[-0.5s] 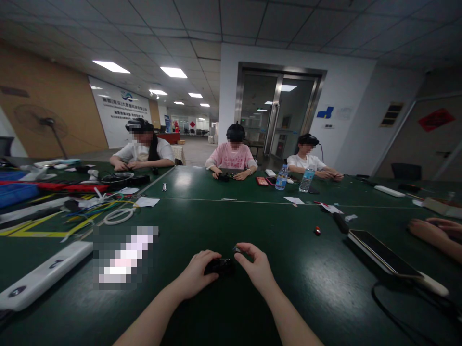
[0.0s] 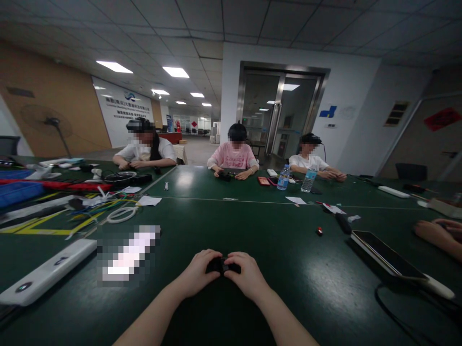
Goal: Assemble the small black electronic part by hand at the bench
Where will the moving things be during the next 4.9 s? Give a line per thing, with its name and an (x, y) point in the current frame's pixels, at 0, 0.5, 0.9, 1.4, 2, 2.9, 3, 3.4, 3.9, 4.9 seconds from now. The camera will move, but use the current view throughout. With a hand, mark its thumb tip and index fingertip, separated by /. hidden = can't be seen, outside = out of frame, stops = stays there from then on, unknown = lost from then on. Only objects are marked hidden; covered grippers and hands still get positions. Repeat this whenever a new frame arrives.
right hand: (227, 274)/(224, 265) (229, 275)/(224, 261) (229, 271)/(225, 261) (228, 269)/(225, 260) (227, 270)/(225, 260) (227, 270)/(225, 261) (227, 269)/(225, 261) (228, 270)/(225, 261) (227, 270)/(225, 261) (232, 262)/(230, 254)

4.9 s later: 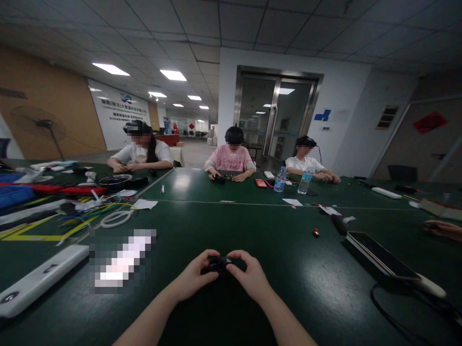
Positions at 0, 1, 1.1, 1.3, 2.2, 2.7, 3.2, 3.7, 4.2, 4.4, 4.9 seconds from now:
tiny dark electronic component: (227, 260) (252, 244) (250, 245) (247, 246) (233, 254) (230, 257) (223, 259) hidden hidden hidden hidden
right hand: (229, 266)/(228, 257) (249, 248)/(250, 237) (248, 249)/(248, 239) (246, 250)/(246, 240) (234, 260)/(233, 250) (231, 263)/(230, 253) (226, 272)/(223, 262) (226, 277)/(221, 262) (228, 278)/(223, 265) (228, 279)/(222, 266) (224, 278)/(220, 268)

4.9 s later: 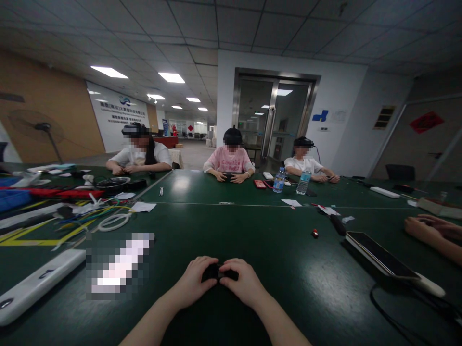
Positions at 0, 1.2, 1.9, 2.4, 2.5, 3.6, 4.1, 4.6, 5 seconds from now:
tiny dark electronic component: hidden hidden (225, 263) (242, 250) (244, 248) (222, 266) hidden hidden hidden
right hand: (223, 281)/(218, 271) (223, 279)/(220, 271) (230, 268)/(227, 260) (243, 254)/(242, 244) (245, 252)/(244, 243) (227, 272)/(223, 262) (222, 282)/(219, 272) stops

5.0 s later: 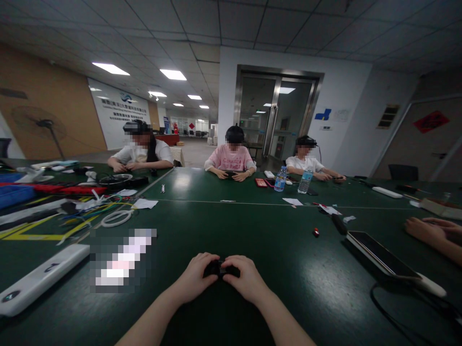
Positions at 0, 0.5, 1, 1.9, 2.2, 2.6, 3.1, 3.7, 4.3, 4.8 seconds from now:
right hand: (226, 278)/(221, 267) (226, 278)/(221, 267) (226, 278)/(221, 267) (226, 277)/(221, 266) (225, 278)/(221, 266) (225, 277)/(222, 267) (225, 277)/(222, 268) (224, 277)/(222, 268) (224, 275)/(222, 267) (231, 265)/(228, 256)

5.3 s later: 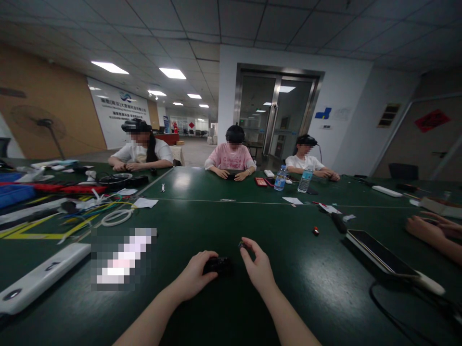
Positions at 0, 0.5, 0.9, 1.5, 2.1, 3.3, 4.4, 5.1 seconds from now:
tiny dark electronic component: (242, 244) (246, 243) (235, 251) hidden hidden (222, 260) (232, 255) (257, 240)
right hand: (243, 250)/(242, 239) (247, 248)/(246, 237) (236, 256)/(234, 246) (223, 275)/(218, 266) (226, 275)/(220, 261) (224, 271)/(222, 260) (233, 260)/(232, 252) (257, 242)/(258, 236)

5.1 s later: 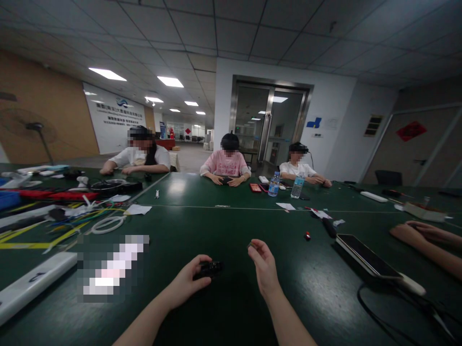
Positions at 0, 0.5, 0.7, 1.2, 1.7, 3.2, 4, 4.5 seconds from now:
tiny dark electronic component: (250, 245) (236, 253) (227, 259) (215, 265) hidden hidden hidden hidden
right hand: (250, 247)/(251, 241) (236, 256)/(236, 249) (226, 263)/(226, 255) (216, 281)/(214, 268) (220, 278)/(215, 267) (217, 280)/(214, 269) stops

